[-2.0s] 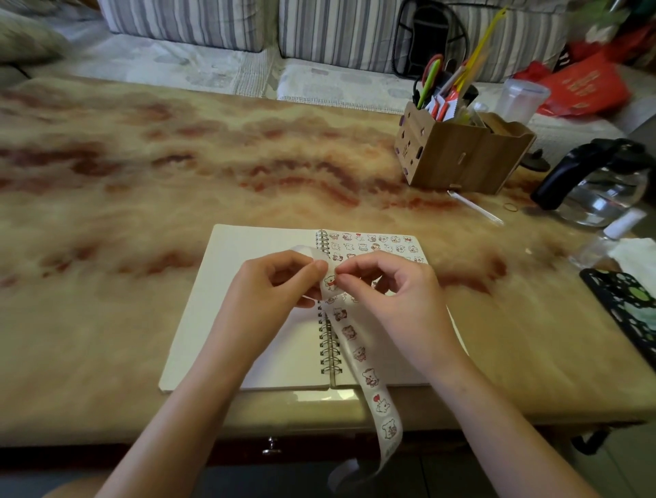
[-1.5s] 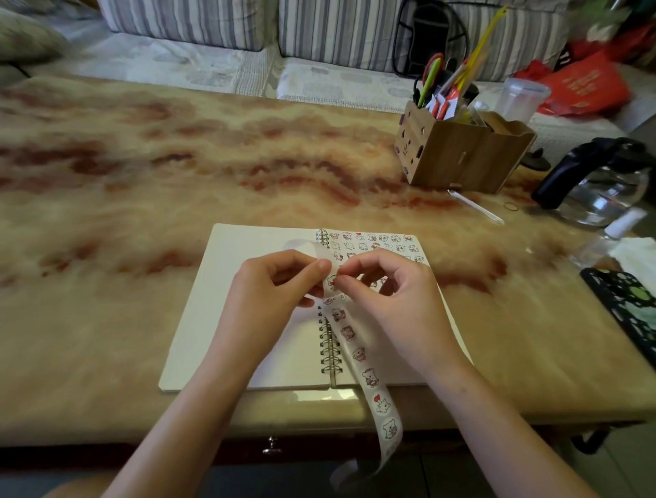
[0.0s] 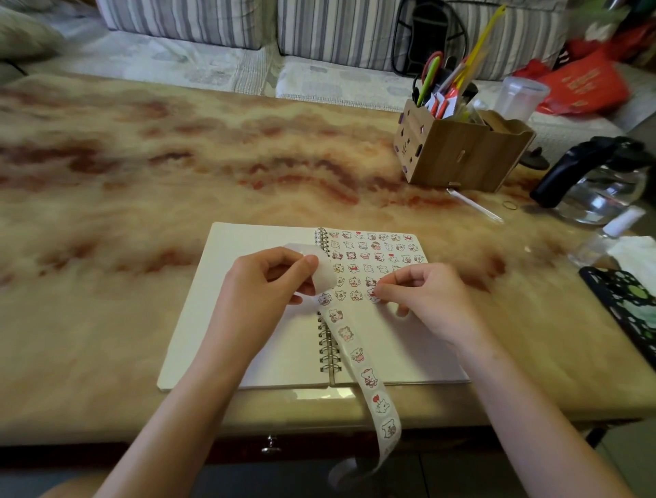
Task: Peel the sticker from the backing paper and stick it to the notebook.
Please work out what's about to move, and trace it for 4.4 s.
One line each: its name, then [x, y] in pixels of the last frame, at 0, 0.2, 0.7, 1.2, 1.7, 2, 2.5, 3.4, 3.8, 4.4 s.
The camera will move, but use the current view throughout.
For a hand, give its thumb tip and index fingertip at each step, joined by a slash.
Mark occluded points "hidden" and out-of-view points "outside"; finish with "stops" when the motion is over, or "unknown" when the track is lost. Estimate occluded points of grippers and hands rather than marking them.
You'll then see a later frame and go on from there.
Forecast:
long white sticker backing strip: [352, 344] [351, 345] [351, 344] [351, 344] [352, 344] [348, 344] [351, 347] [361, 347] [365, 347] [348, 347]
small pale cartoon sticker: hidden hidden hidden hidden hidden hidden [332, 282] [338, 280] [387, 279] [391, 294]
small cartoon cat sticker with dark base: hidden hidden hidden hidden hidden hidden hidden hidden [344, 293] [343, 324]
small red and green cartoon sticker: hidden hidden hidden hidden hidden hidden hidden hidden [360, 316] [347, 347]
small white cartoon animal sticker: hidden hidden hidden hidden hidden hidden hidden [351, 297] [364, 338] [354, 372]
small round red-accented cat sticker: hidden hidden hidden hidden hidden hidden [337, 308] [353, 314] [366, 361] [362, 399]
left hand: [310, 257]/[319, 270] [311, 257]/[320, 270] [311, 257]/[321, 269] [314, 259]/[323, 271] [315, 258]/[327, 269] [314, 251]/[323, 262] [312, 242]/[330, 258] [328, 259]/[336, 269] [316, 256]/[324, 271] [318, 262]/[325, 271]
right hand: [374, 291]/[376, 291] [374, 291]/[374, 290] [370, 290]/[373, 293] [368, 289]/[381, 281] [377, 283]/[382, 281] [363, 253]/[363, 253] [338, 282]/[337, 271] [342, 276]/[344, 277] [387, 275]/[390, 273] [391, 289]/[389, 290]

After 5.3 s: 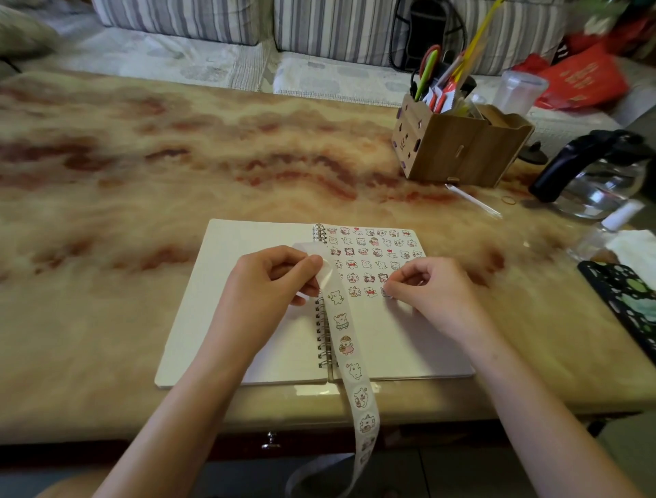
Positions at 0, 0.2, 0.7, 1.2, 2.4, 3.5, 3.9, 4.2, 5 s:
small white cat sticker: [336, 297] [338, 298] [339, 299] [342, 298] [343, 285] [408, 281] [408, 283] [406, 294] [404, 293]
small cartoon cat sticker with dark base: [341, 320] [343, 322] [344, 323] [347, 322] [347, 307] stops
small red and green cartoon sticker: [346, 345] [347, 346] [348, 346] [351, 347] [351, 331] stops
small white cartoon animal sticker: [354, 370] [354, 371] [355, 372] [357, 373] [358, 356] stops
small round red-accented cat sticker: [361, 396] [361, 397] [362, 399] [363, 400] [365, 382] [360, 383] stops
left hand: [316, 258]/[323, 269] [316, 259]/[324, 268] [319, 258]/[326, 269] [322, 258]/[329, 269] [337, 264]/[342, 277] [328, 264]/[333, 278] stops
right hand: [382, 288]/[385, 289] [379, 289]/[391, 282] [382, 291]/[395, 278] [387, 266]/[394, 269] [346, 284]/[344, 277] [407, 277]/[408, 276] [406, 281]/[409, 280] [406, 289]/[405, 288] [399, 289]/[403, 288]

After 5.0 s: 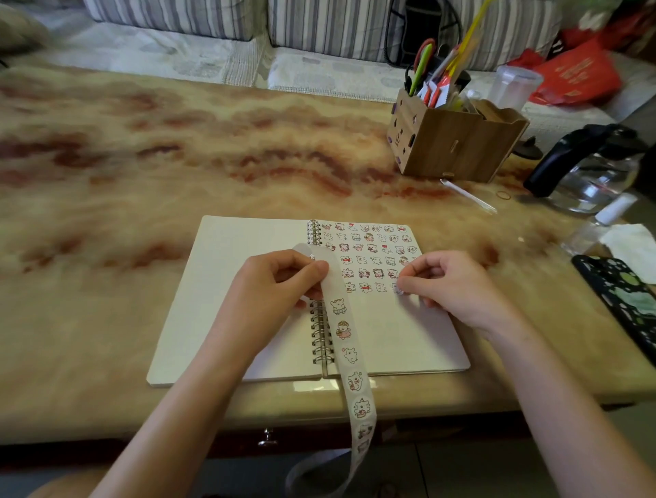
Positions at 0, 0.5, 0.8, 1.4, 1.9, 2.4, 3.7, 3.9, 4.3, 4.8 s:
small cartoon cat sticker with dark base: [338, 306] [339, 307] [339, 308] [340, 305] [331, 292] [341, 286] [392, 264] [424, 275] [413, 287] [414, 288]
small red and green cartoon sticker: [343, 330] [344, 330] [343, 331] [344, 328] [337, 317] [345, 308] [340, 306] stops
small white cartoon animal sticker: [350, 354] [350, 356] [349, 356] [350, 353] [342, 343] [350, 333] stops
small round red-accented cat sticker: [355, 381] [355, 382] [355, 382] [355, 380] [347, 368] [356, 358] stops
left hand: [323, 262]/[328, 276] [323, 263]/[328, 276] [323, 264]/[328, 278] [324, 262]/[328, 275] [315, 252]/[320, 264] [334, 269]/[339, 276] [323, 268]/[328, 278] stops
right hand: [393, 284]/[397, 283] [387, 284]/[397, 283] [395, 276]/[407, 268] [394, 278]/[405, 274] [330, 289]/[333, 273] [341, 286]/[340, 273] [394, 258]/[393, 257] [424, 268]/[423, 269] [413, 280]/[414, 280] [412, 279]/[413, 281]

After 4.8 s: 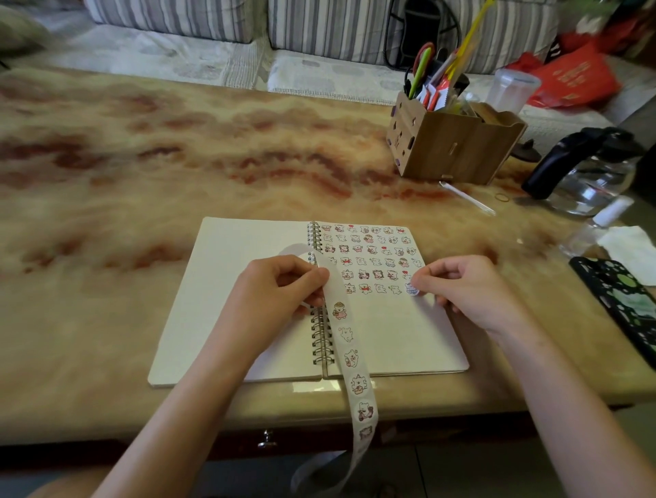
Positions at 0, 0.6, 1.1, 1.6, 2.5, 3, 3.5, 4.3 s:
small red and green cartoon sticker: [339, 310] [339, 311] [339, 312] [339, 312] [339, 298] [340, 288] [340, 290] [424, 270]
small white cartoon animal sticker: [345, 334] [345, 335] [345, 336] [345, 335] [346, 323] [345, 312] [345, 314] [339, 311]
small round red-accented cat sticker: [352, 357] [351, 359] [351, 359] [351, 359] [350, 348] [350, 336] [352, 338] [344, 333]
left hand: [323, 271]/[326, 284] [324, 271]/[327, 283] [324, 271]/[327, 284] [324, 272]/[327, 285] [323, 261]/[329, 270] [322, 249]/[331, 274] [334, 270]/[340, 282] [322, 268]/[327, 281]
right hand: [412, 280]/[412, 282] [406, 288]/[410, 285] [411, 282]/[419, 276] [404, 287]/[420, 276] [381, 253]/[384, 256] [340, 294]/[342, 277] [339, 292]/[345, 285] [424, 267]/[423, 268]

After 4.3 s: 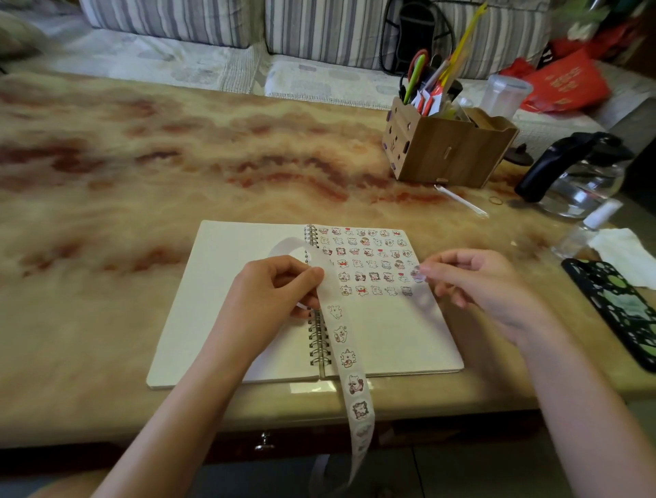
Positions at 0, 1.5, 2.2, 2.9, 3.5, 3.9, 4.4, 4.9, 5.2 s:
small red and green cartoon sticker: [419, 272] [424, 292] stops
small white cartoon animal sticker: [335, 312] [337, 315] [337, 315] [337, 316] [334, 306] [332, 299] [336, 298] [331, 298] [329, 297]
small round red-accented cat sticker: [340, 334] [342, 338] [342, 338] [342, 338] [340, 328] [339, 323] [340, 322] [337, 320] [333, 321]
left hand: [318, 270]/[323, 283] [321, 274]/[324, 287] [321, 274]/[325, 286] [319, 275]/[324, 288] [318, 264]/[323, 277] [315, 259]/[322, 271] [332, 283]/[329, 287] [327, 280]/[324, 288] [324, 281]/[321, 288]
right hand: [419, 269]/[418, 270] [422, 285]/[422, 288] [415, 291]/[421, 288] [420, 282]/[431, 280] [393, 254]/[394, 257] [331, 302]/[333, 286] [337, 297]/[337, 286] [331, 296]/[335, 293] [331, 292]/[335, 294]

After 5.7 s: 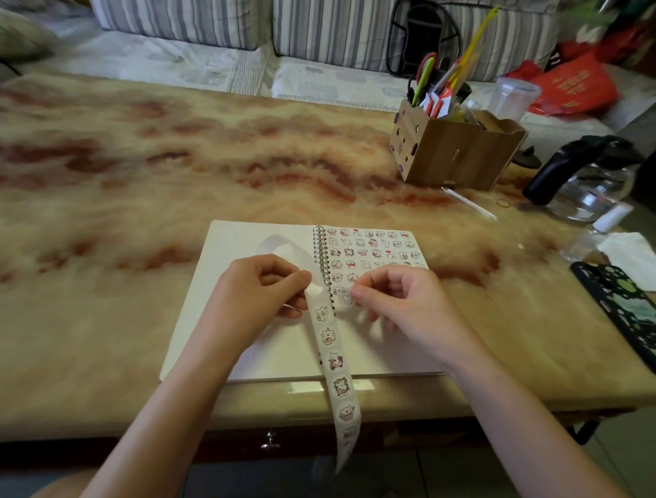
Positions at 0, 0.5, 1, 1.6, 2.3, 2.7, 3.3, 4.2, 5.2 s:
small round red-accented cat sticker: [322, 313] [320, 318] [321, 318] [322, 319] [323, 321] [326, 311] [331, 293] [330, 296] [358, 303]
left hand: [308, 277]/[307, 285] [307, 283]/[304, 290] [307, 283]/[306, 290] [308, 284]/[307, 291] [310, 283]/[307, 291] [313, 274]/[312, 282] [317, 256]/[323, 277] [325, 281]/[326, 290] [310, 280]/[313, 290]
right hand: [348, 291]/[351, 291] [342, 298]/[345, 302] [342, 299]/[346, 304] [351, 295]/[358, 286] [339, 287]/[357, 285] [351, 275]/[354, 279] [328, 294]/[331, 281] [332, 292]/[336, 293] [359, 299]/[359, 301]

